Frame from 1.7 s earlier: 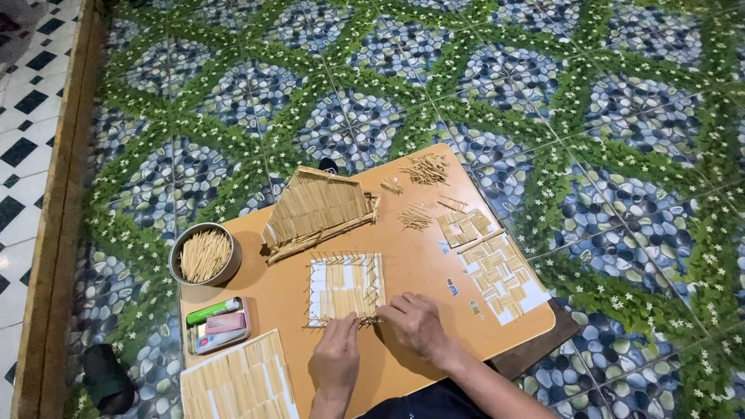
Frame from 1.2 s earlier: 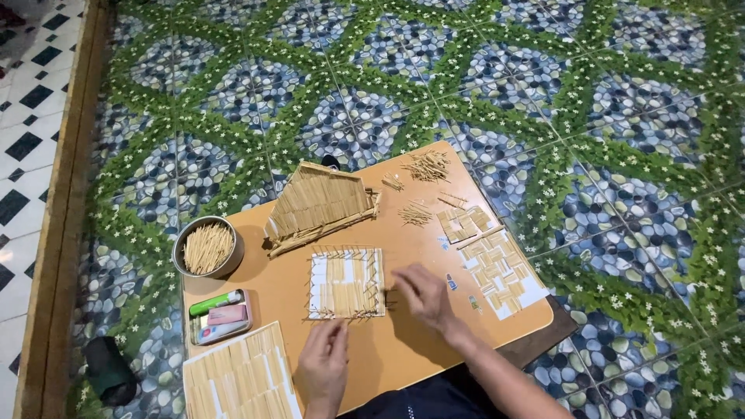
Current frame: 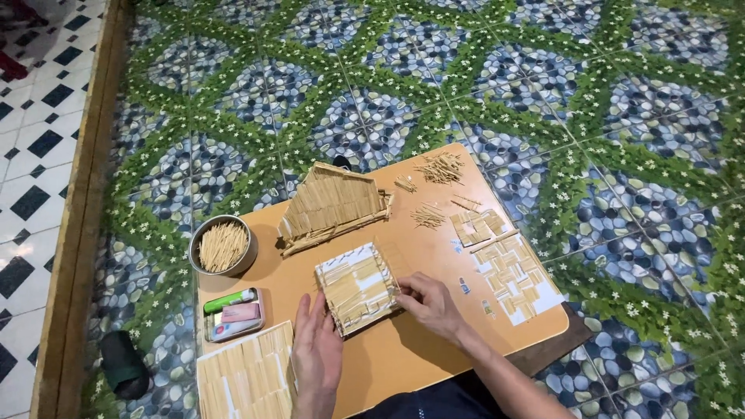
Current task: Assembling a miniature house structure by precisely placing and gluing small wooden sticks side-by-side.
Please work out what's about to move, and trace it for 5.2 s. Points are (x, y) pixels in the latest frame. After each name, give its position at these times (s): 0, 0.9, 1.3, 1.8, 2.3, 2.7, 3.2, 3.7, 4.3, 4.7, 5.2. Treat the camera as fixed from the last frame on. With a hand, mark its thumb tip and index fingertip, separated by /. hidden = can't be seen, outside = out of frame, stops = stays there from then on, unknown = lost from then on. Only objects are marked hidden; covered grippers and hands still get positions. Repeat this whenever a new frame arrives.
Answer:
thin wooden stick: hidden hidden hidden (385, 308) (385, 314) (376, 320) (378, 316) (380, 310) (377, 312) stops
left hand: (315, 315)/(308, 297) (347, 338)/(340, 311) (354, 336)/(349, 311) (362, 337)/(354, 312) (344, 350)/(341, 316) (365, 340)/(353, 319) (358, 332)/(355, 314) (355, 330)/(358, 318) stops
right hand: (398, 300)/(391, 289) (373, 303)/(372, 304) (379, 307)/(379, 305) (397, 310)/(395, 313) (397, 316)/(398, 320) (391, 320)/(392, 322) (395, 313)/(393, 314) (394, 308)/(390, 312) (387, 313)/(379, 314) (381, 313)/(381, 313) (387, 315)/(382, 313)

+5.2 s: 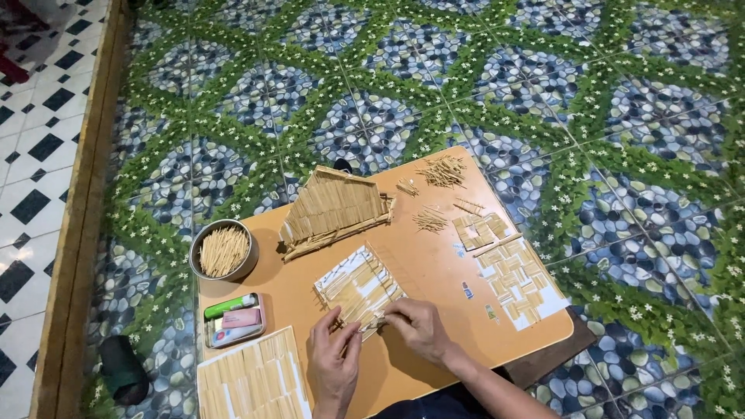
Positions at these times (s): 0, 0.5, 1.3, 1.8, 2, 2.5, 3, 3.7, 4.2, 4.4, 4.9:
left hand: (360, 337)/(360, 324) (357, 337)/(361, 325) (359, 336)/(364, 326) (361, 336)/(364, 327) (361, 336)/(366, 328) (363, 337)/(367, 331) (361, 338)/(366, 329) (363, 339)/(367, 329) (385, 369)/(372, 344) (388, 366)/(368, 337) (392, 364)/(368, 330)

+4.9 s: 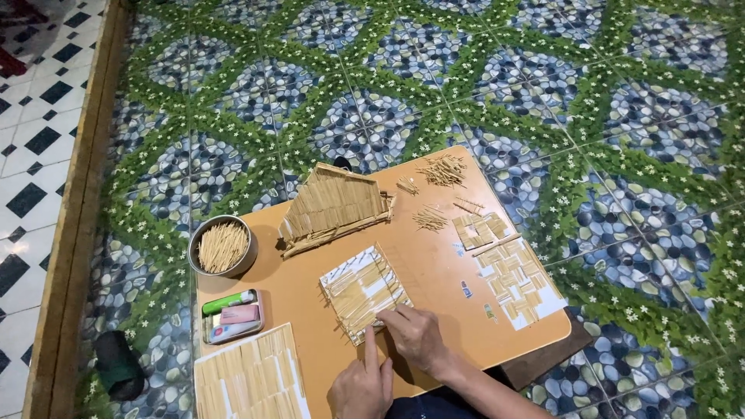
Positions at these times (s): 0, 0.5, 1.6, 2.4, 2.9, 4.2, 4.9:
left hand: (388, 361)/(364, 328) (387, 363)/(363, 331) (387, 362)/(371, 337) (388, 364)/(375, 340) (384, 366)/(376, 367) (387, 362)/(377, 356) (380, 363)/(379, 351)
right hand: (388, 319)/(382, 315) (383, 323)/(383, 322) (386, 324)/(375, 312) (366, 289)/(373, 295) (366, 291)/(373, 299) (367, 284)/(376, 290) (377, 270)/(377, 272)

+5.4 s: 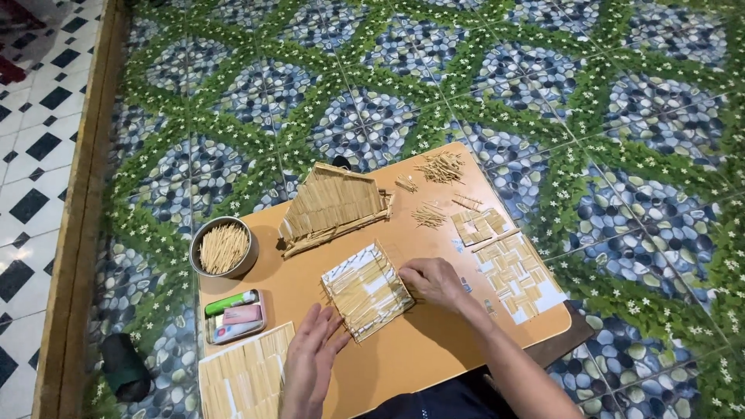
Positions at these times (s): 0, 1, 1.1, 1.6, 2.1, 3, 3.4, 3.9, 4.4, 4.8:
square stick-covered panel with upright posts: (367, 292) (365, 291) (365, 289) (353, 285) (311, 270) (348, 273) (362, 282) stops
left hand: (318, 323)/(320, 309) (325, 320)/(331, 301) (326, 318)/(333, 299) (312, 312)/(312, 291) (272, 300)/(263, 293) (313, 294)/(310, 283) (334, 306)/(333, 297) (352, 328)/(347, 305) (357, 316)/(361, 299) (357, 317)/(360, 304)
right hand: (402, 273)/(403, 277) (403, 271)/(400, 267) (404, 268)/(400, 266) (397, 266)/(386, 260) (371, 320)/(371, 317) (378, 317)/(367, 302) (383, 320)/(381, 314) (388, 314)/(387, 310) stops

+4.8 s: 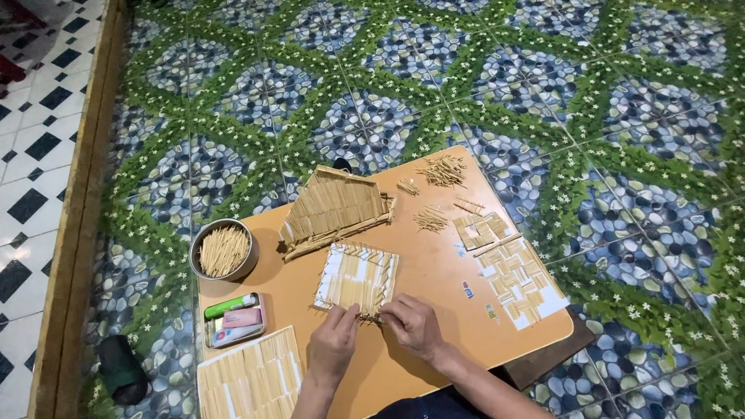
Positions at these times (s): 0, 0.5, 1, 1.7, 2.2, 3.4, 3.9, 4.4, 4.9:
square stick-covered panel with upright posts: (356, 279) (351, 282) (351, 283) (345, 288) (338, 292) (357, 284) (358, 281) stops
thin wooden stick: hidden (387, 308) (384, 316) (381, 326) hidden (390, 314) hidden hidden hidden
left hand: (354, 319)/(357, 305) (354, 318)/(354, 302) (355, 316)/(355, 306) (342, 322)/(344, 315) (325, 323)/(330, 315) (343, 321)/(339, 305) (331, 317)/(322, 304) (325, 313)/(310, 291) (326, 312)/(318, 287)
right hand: (383, 316)/(383, 312) (396, 307)/(395, 300) (394, 309)/(393, 310) (417, 305)/(414, 302) (387, 325)/(386, 329) (411, 324)/(398, 323) (388, 282)/(392, 278) (395, 293)/(397, 285) (399, 291)/(399, 292)

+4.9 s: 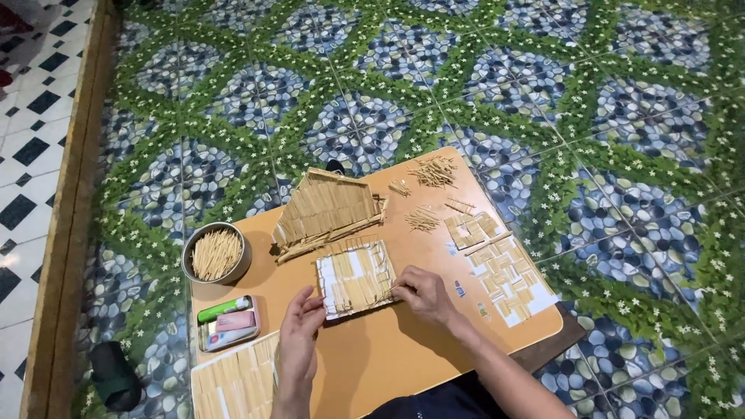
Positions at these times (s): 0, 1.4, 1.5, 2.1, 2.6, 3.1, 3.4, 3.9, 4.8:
left hand: (321, 314)/(313, 289) (350, 312)/(357, 314) (350, 312)/(359, 314) (346, 312)/(353, 312) (347, 313)/(355, 313) (347, 315)/(355, 315) (346, 314)/(355, 315) (347, 316)/(358, 316) (349, 315)/(363, 313)

